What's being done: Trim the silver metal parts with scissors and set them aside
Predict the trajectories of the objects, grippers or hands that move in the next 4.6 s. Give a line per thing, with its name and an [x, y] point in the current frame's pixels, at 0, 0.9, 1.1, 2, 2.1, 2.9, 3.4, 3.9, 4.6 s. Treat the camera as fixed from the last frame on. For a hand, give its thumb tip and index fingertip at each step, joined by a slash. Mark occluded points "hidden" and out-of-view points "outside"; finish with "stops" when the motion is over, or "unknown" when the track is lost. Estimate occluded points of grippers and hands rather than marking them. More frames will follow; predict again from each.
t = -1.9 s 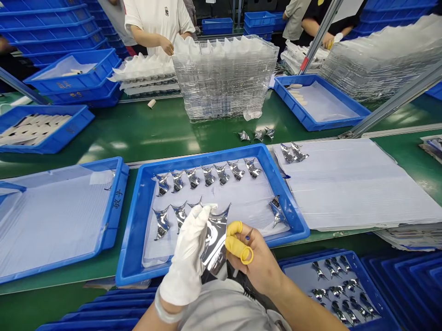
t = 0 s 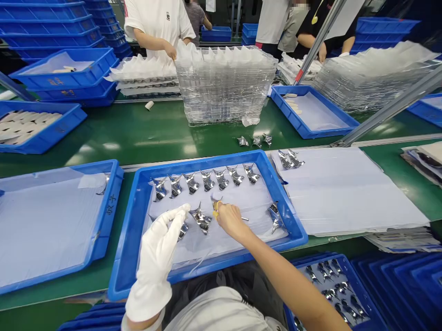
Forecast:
silver pointed metal part: [275, 216] [274, 213] [275, 213] [223, 233] [224, 233] [234, 238] [225, 241] [224, 253] [229, 256]
pen-like trimming tool: [243, 219] [311, 237] [319, 239] [245, 266] [245, 268] [245, 261] hidden hidden hidden
left hand: [182, 214]/[181, 208] [213, 218]/[216, 213] [206, 214]/[214, 212] [215, 225]/[212, 214] [208, 226]/[209, 218] [211, 237]/[213, 223] [203, 236]/[209, 223] [204, 237]/[211, 228] [210, 240]/[214, 231]
right hand: [211, 205]/[213, 207] [279, 223]/[279, 224] [285, 221]/[281, 222] [235, 247]/[222, 249] [239, 246]/[224, 248] [234, 245]/[221, 251] [243, 240]/[224, 232] [231, 256]/[219, 271] [229, 250]/[211, 247]

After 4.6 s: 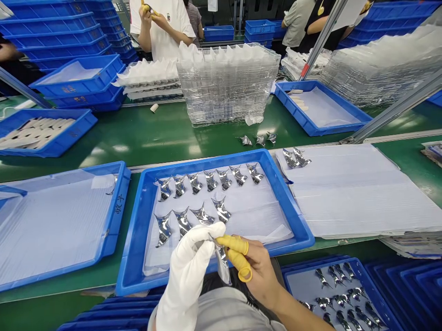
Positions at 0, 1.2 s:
silver pointed metal part: [221, 258] [224, 233]
left hand: [209, 240]/[214, 231] [212, 250]/[210, 235]
right hand: [228, 251]/[210, 248] [227, 247]/[230, 262]

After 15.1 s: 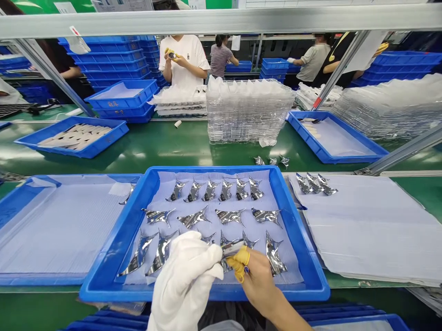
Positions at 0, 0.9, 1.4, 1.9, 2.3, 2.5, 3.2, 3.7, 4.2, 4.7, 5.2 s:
silver pointed metal part: [229, 250] [216, 268] [218, 271] [217, 276] [220, 274] [217, 276] [219, 281] [221, 283] [219, 265] [228, 259] [221, 260]
pen-like trimming tool: [247, 269] hidden hidden hidden hidden hidden hidden hidden [242, 296] [262, 278] [254, 308]
left hand: [211, 270]/[215, 254] [201, 257]/[209, 250] [204, 257]/[213, 256] [204, 262]/[213, 257] [206, 261]/[212, 250] [205, 262]/[212, 249] [208, 264]/[215, 255] [209, 262]/[215, 252] [208, 252]/[208, 245] [200, 245]/[207, 232] [203, 252]/[205, 244]
right hand: [237, 258]/[226, 270] [235, 265]/[219, 260] [235, 274]/[215, 264] [233, 278]/[208, 273] [230, 276]/[218, 301] [228, 278]/[217, 299] [231, 274]/[216, 294] [230, 270]/[215, 281] [233, 279]/[219, 277] [238, 261]/[241, 283] [249, 282]/[229, 284]

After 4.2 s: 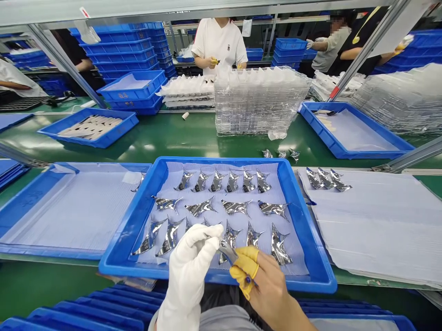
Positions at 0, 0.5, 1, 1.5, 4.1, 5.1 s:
silver pointed metal part: [225, 250] [234, 245] [228, 245] [231, 254] [238, 254] [228, 243]
pen-like trimming tool: [248, 280] [268, 266] [259, 292] [265, 272] [272, 256] [263, 271]
left hand: [215, 238]/[214, 231] [207, 230]/[214, 219] [210, 237]/[212, 230] [218, 242]/[216, 235] unknown
right hand: [238, 264]/[225, 261] [244, 248]/[246, 269] [255, 268]/[235, 268] [242, 261]/[241, 276] [249, 245]/[249, 261] [239, 253]/[236, 271]

